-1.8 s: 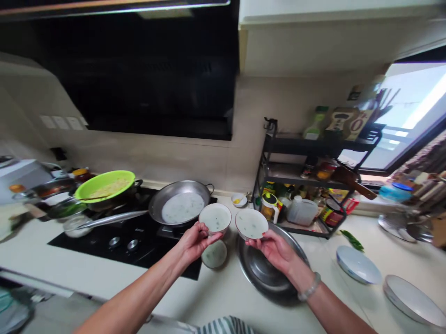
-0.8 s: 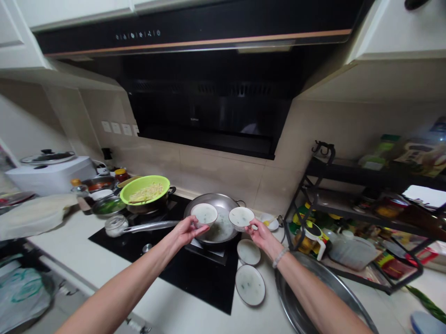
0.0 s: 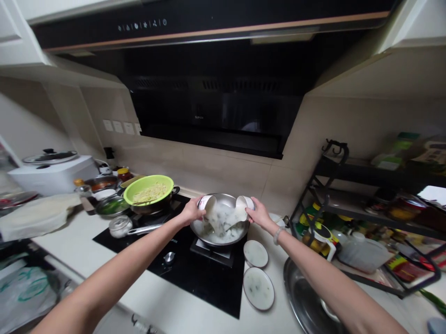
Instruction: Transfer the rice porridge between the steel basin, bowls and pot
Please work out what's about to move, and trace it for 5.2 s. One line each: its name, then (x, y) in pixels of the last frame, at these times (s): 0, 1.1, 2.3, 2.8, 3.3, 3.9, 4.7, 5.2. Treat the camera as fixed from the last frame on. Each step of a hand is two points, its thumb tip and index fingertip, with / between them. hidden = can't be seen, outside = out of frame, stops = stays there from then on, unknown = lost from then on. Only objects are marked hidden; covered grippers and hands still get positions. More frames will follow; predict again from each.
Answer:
small white bowl: (206, 205) (209, 207) hidden hidden (387, 302) stops
small white bowl: (243, 208) (257, 211) outside outside outside stops
small white bowl: (259, 289) (259, 289) (259, 289) (259, 289) (259, 289) (257, 287) (219, 244) (208, 214)
left hand: (206, 211)/(205, 196) (208, 212)/(208, 210) unknown
right hand: (245, 210)/(249, 198) (264, 209)/(269, 211) outside outside outside outside/(319, 325) (266, 281)/(270, 278) (256, 263)/(259, 263)

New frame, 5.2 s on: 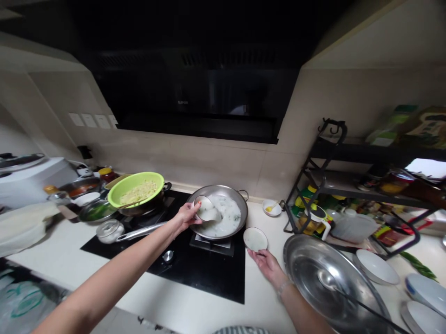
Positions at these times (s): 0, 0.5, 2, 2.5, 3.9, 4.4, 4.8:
small white bowl: (204, 209) (206, 198) (203, 205) (205, 205) hidden (268, 228) (270, 226)
small white bowl: (255, 239) (262, 239) (230, 198) (228, 200) hidden outside outside
left hand: (203, 202)/(197, 204) (209, 208)/(206, 191) (204, 218)/(205, 201) (204, 219)/(208, 203) unknown
right hand: (257, 250)/(261, 249) (266, 249)/(274, 251) (237, 208)/(230, 190) (237, 210)/(227, 195) unknown

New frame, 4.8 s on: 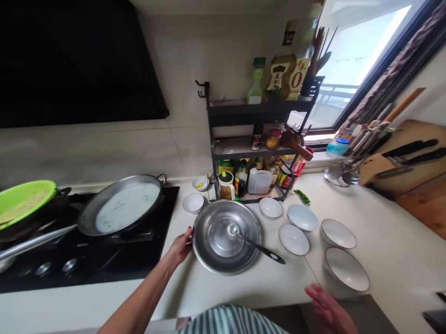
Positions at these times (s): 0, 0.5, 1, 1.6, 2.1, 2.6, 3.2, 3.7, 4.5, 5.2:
large steel basin: (226, 237) (197, 245) (180, 251) stops
steel ladle with black handle: (255, 244) (255, 244) (255, 244) (218, 251) (222, 230) (211, 222) (205, 234) (174, 204) (182, 209) (211, 240)
left hand: (192, 225)/(194, 232) (156, 234)/(161, 239) (141, 238)/(145, 244) (124, 245)/(133, 248) (94, 277)/(108, 277) (55, 306)/(73, 301) (87, 276)/(97, 276) (73, 265)/(88, 263) (74, 264)/(91, 262) (79, 263)/(93, 260)
right hand: (316, 292)/(318, 285) (248, 285)/(253, 264) (196, 327)/(217, 298) (186, 293)/(202, 282) (193, 247)/(208, 242) (171, 233)/(190, 215) (178, 247)/(181, 239) (126, 224)/(135, 215) (144, 218)/(148, 216) (166, 260)/(177, 256)

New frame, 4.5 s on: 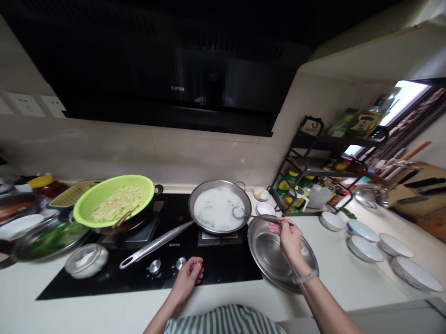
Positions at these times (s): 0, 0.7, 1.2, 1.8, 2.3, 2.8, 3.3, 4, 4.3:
steel ladle with black handle: (258, 216) (297, 247) (302, 256) (249, 224) (253, 220) (252, 221) (285, 234) (295, 246) (261, 221)
left hand: (203, 261)/(202, 261) (210, 259)/(209, 259) (202, 229)/(204, 212) (192, 230)/(194, 211) stops
right hand: (280, 219)/(279, 218) (326, 254)/(324, 253) (310, 278)/(306, 268) (265, 228)/(260, 224) (280, 221)/(276, 222) (281, 223)/(278, 222) (319, 241)/(317, 241) (326, 263)/(319, 256) (291, 233)/(285, 228)

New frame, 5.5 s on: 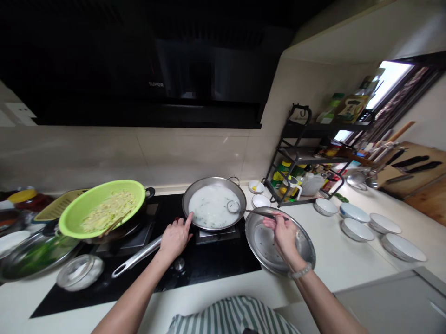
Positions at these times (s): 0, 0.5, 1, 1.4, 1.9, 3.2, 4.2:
steel ladle with black handle: (252, 212) (292, 230) (297, 243) (259, 213) (247, 214) (287, 227) (261, 210)
right hand: (277, 213)/(275, 212) (319, 237)/(316, 237) (306, 264)/(301, 255) (279, 224)/(274, 219) (268, 214)/(265, 215) (316, 235)/(315, 234) (276, 222)/(271, 215)

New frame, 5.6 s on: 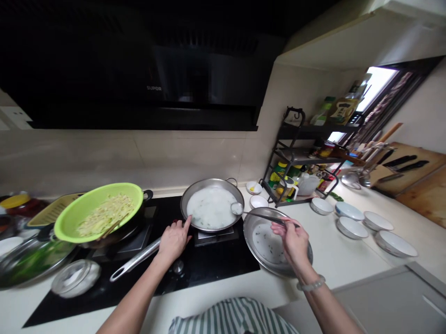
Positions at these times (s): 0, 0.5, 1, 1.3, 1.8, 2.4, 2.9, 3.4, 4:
steel ladle with black handle: (260, 215) (288, 236) (291, 234) (257, 211) (246, 213) (250, 215) (255, 213) (290, 232) (293, 238)
right hand: (285, 218)/(284, 218) (308, 247)/(305, 243) (317, 247)/(313, 244) (282, 221)/(277, 217) (266, 212)/(263, 213) (274, 215)/(273, 215) (281, 216)/(280, 216) (316, 240)/(314, 239) (317, 250)/(313, 248)

